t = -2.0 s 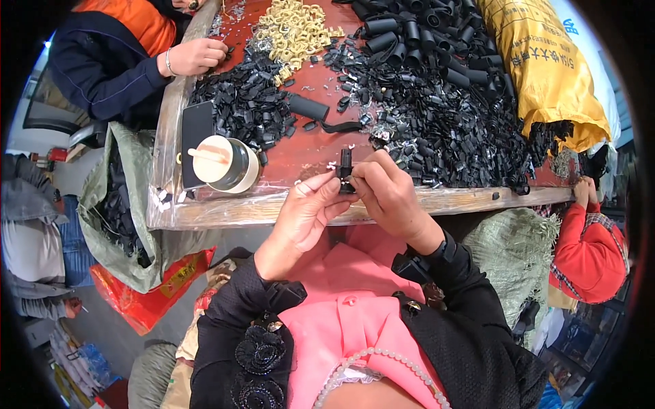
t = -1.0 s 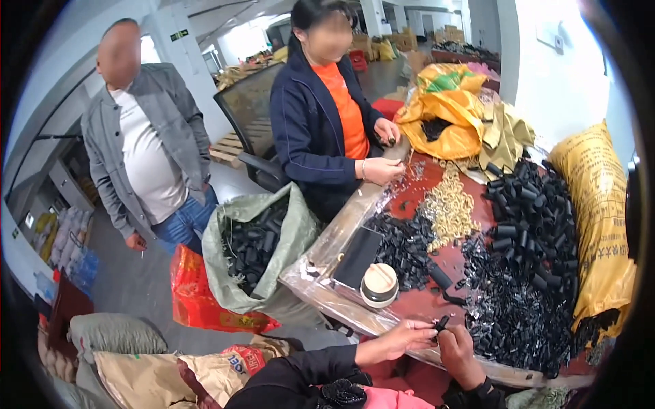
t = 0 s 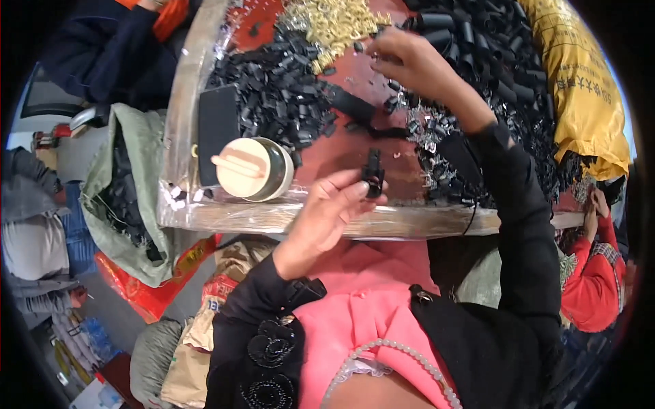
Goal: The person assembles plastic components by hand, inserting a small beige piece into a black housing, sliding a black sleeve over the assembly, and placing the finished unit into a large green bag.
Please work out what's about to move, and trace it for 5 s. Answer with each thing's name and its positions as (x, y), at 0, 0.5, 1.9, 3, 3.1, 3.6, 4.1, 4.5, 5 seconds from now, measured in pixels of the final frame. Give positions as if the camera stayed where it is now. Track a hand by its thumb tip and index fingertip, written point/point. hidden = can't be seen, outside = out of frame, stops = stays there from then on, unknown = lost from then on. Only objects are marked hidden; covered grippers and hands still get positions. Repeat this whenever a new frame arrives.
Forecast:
black plastic housing with stem: (372, 174) (359, 183) (218, 277) (347, 228) (367, 212) (370, 191) (366, 186) (349, 191) (360, 197)
small silver metal clip: hidden hidden hidden hidden hidden hidden (394, 187) (371, 190) (378, 209)
left hand: (361, 185)/(375, 175) (344, 200)/(358, 179) (217, 290)/(219, 280) (331, 238)/(348, 223) (350, 222)/(365, 207) (355, 200)/(367, 187) (351, 199)/(365, 182) (337, 208)/(353, 187) (344, 208)/(359, 194)
right hand: (376, 62)/(375, 50) (392, 199)/(391, 182) (182, 196)/(185, 190) (435, 152)/(435, 145) (426, 135)/(427, 130) (420, 137)/(426, 132) (406, 171)/(401, 179) (378, 188)/(377, 193) (385, 206)/(386, 204)

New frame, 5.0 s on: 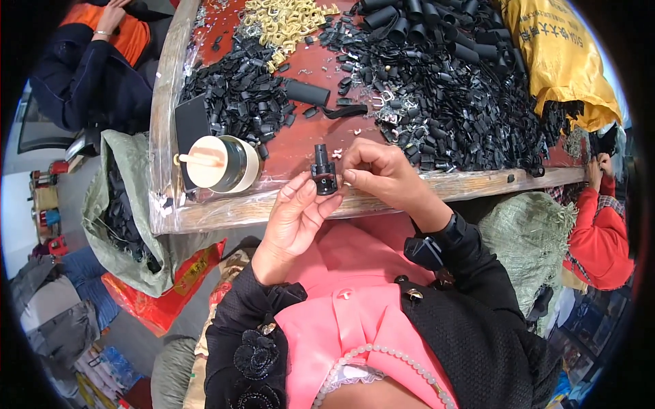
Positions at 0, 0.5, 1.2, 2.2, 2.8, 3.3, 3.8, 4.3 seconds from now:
black plastic housing with stem: (323, 171) (325, 182) (332, 188) (325, 157) (337, 165) (327, 165) (319, 169) (327, 180)
small beige plastic piece: hidden hidden hidden hidden hidden (351, 153) (332, 172) (329, 188)
left hand: (309, 183)/(324, 168) (309, 195)/(322, 181) (324, 202)/(334, 191) (318, 170)/(330, 159) (326, 178)/(341, 163) (316, 179)/(325, 162) (306, 180)/(319, 168) (315, 189)/(327, 184)
right hand: (349, 175)/(351, 175) (341, 191)/(346, 188) (344, 203)/(351, 196) (308, 59)/(311, 52) (353, 182)/(344, 167) (350, 161)/(343, 157) (342, 168)/(343, 170) (332, 186)/(342, 185)

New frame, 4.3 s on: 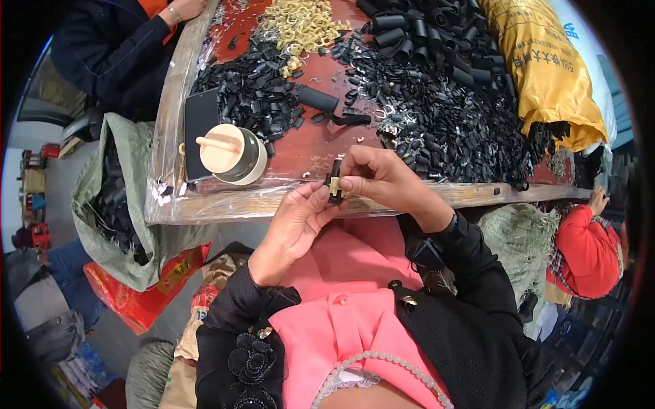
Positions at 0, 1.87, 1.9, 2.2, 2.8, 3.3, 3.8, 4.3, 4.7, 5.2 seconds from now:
black plastic housing with stem: (335, 180) (334, 179) (333, 177) (285, 196) (111, 308) (183, 247) (329, 201) (336, 176) (331, 181) (330, 183)
small beige plastic piece: (336, 187) (335, 182) (333, 180) (285, 204) (116, 313) (186, 253) (327, 208) (333, 182) (326, 181) (325, 181)
small black plastic button: hidden hidden hidden hidden hidden hidden (396, 176) (346, 177) (335, 182) (335, 185)
left hand: (322, 188)/(333, 185) (319, 180)/(331, 177) (318, 181)/(330, 177) (274, 209)/(285, 198) (118, 321)/(113, 301) (178, 267)/(187, 243) (315, 210)/(326, 199) (327, 187)/(337, 175) (323, 187)/(332, 177) (322, 189)/(331, 178)
right hand: (341, 184)/(349, 185) (351, 165)/(359, 161) (356, 162)/(363, 157) (439, 131)/(441, 122) (454, 121)/(453, 115) (462, 139)/(461, 134) (401, 171)/(400, 164) (351, 168)/(348, 155) (339, 176)/(332, 161) (335, 180)/(327, 164)

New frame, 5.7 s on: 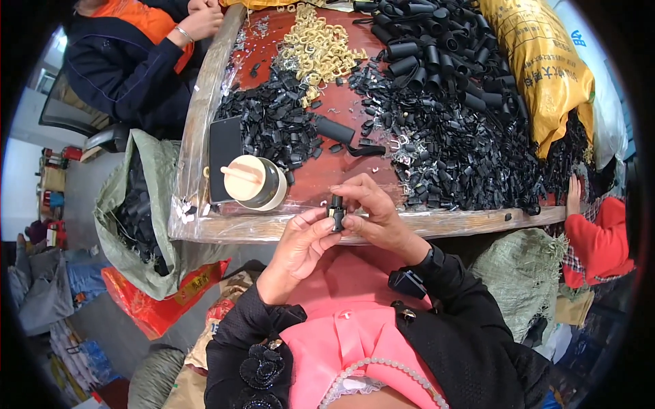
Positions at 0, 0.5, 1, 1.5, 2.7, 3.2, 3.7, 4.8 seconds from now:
black plastic housing with stem: (337, 212) (334, 206) (343, 210) (350, 214) (355, 209) (316, 204) (319, 219) (315, 216)
small beige plastic piece: (332, 213) (332, 211) (340, 216) hidden hidden (303, 211) (311, 219) hidden
black cylindrical sleeve: hidden hidden hidden hidden (441, 72) (362, 186) (355, 208) (344, 225)
left hand: (327, 220)/(337, 209) (324, 218)/(330, 207) (334, 224)/(340, 213) (340, 219)/(350, 219) (345, 206)/(352, 208) (298, 211)/(311, 194) (310, 223)/(316, 210) (332, 232)/(312, 189)
right hand: (342, 219)/(334, 195) (340, 218)/(339, 201) (344, 224)/(350, 209) (346, 229)/(355, 209) (439, 71)/(437, 57) (360, 208)/(348, 174) (354, 227)/(343, 195) (340, 247)/(336, 203)

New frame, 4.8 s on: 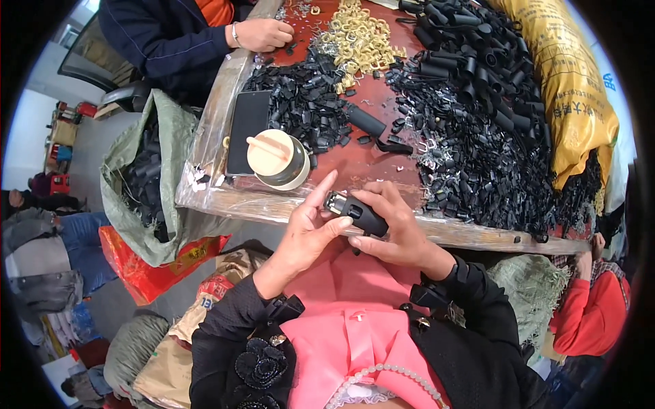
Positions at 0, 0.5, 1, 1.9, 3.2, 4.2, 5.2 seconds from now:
black plastic housing with stem: (337, 203) (350, 208) hidden hidden hidden hidden hidden
black cylindrical sleeve: (364, 217) (366, 221) (381, 211) (439, 238) hidden hidden hidden
black plastic housing with stem: hidden hidden hidden hidden hidden (356, 210) (369, 196)
left hand: (352, 222)/(336, 175) (356, 225)/(342, 171) (380, 212)/(371, 167) (400, 232)/(402, 204) (387, 212)/(396, 198) (353, 216)/(363, 204) (385, 200)/(382, 197)
right hand: (357, 239)/(360, 193) (368, 261)/(340, 189) (380, 245)/(374, 176) (436, 244)/(437, 223) (523, 168)/(532, 166) (373, 152)/(368, 142) (390, 202)/(396, 205)

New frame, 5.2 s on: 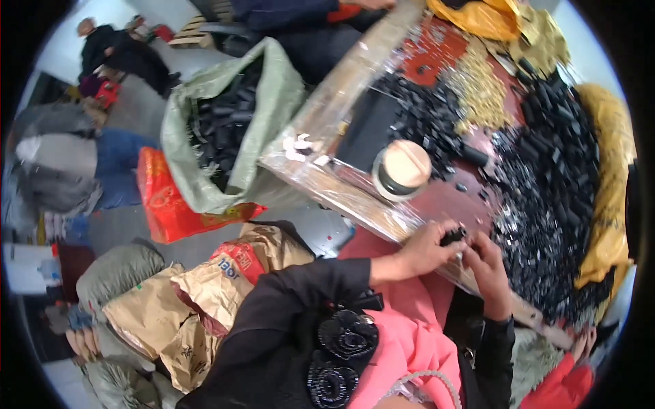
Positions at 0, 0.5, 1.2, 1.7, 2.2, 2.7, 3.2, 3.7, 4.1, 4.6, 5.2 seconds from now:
left hand: (465, 245)/(461, 241) (463, 236)/(456, 243) (450, 226)/(461, 229) (451, 253)/(459, 251) (438, 230)/(447, 228) (437, 230)/(444, 231) (436, 234)/(444, 233) (434, 233)/(443, 229) (429, 234)/(439, 231) (447, 229)/(454, 227) (451, 237)/(457, 238)
right hand: (465, 248)/(468, 252) (466, 247)/(470, 245) (468, 248)/(472, 245) (456, 263)/(461, 259) (471, 214)/(476, 208) (517, 207)/(522, 203) (512, 215)/(519, 208) (501, 216)/(509, 209) (504, 212)/(508, 214) (516, 238)/(523, 236) (536, 349)/(542, 353)

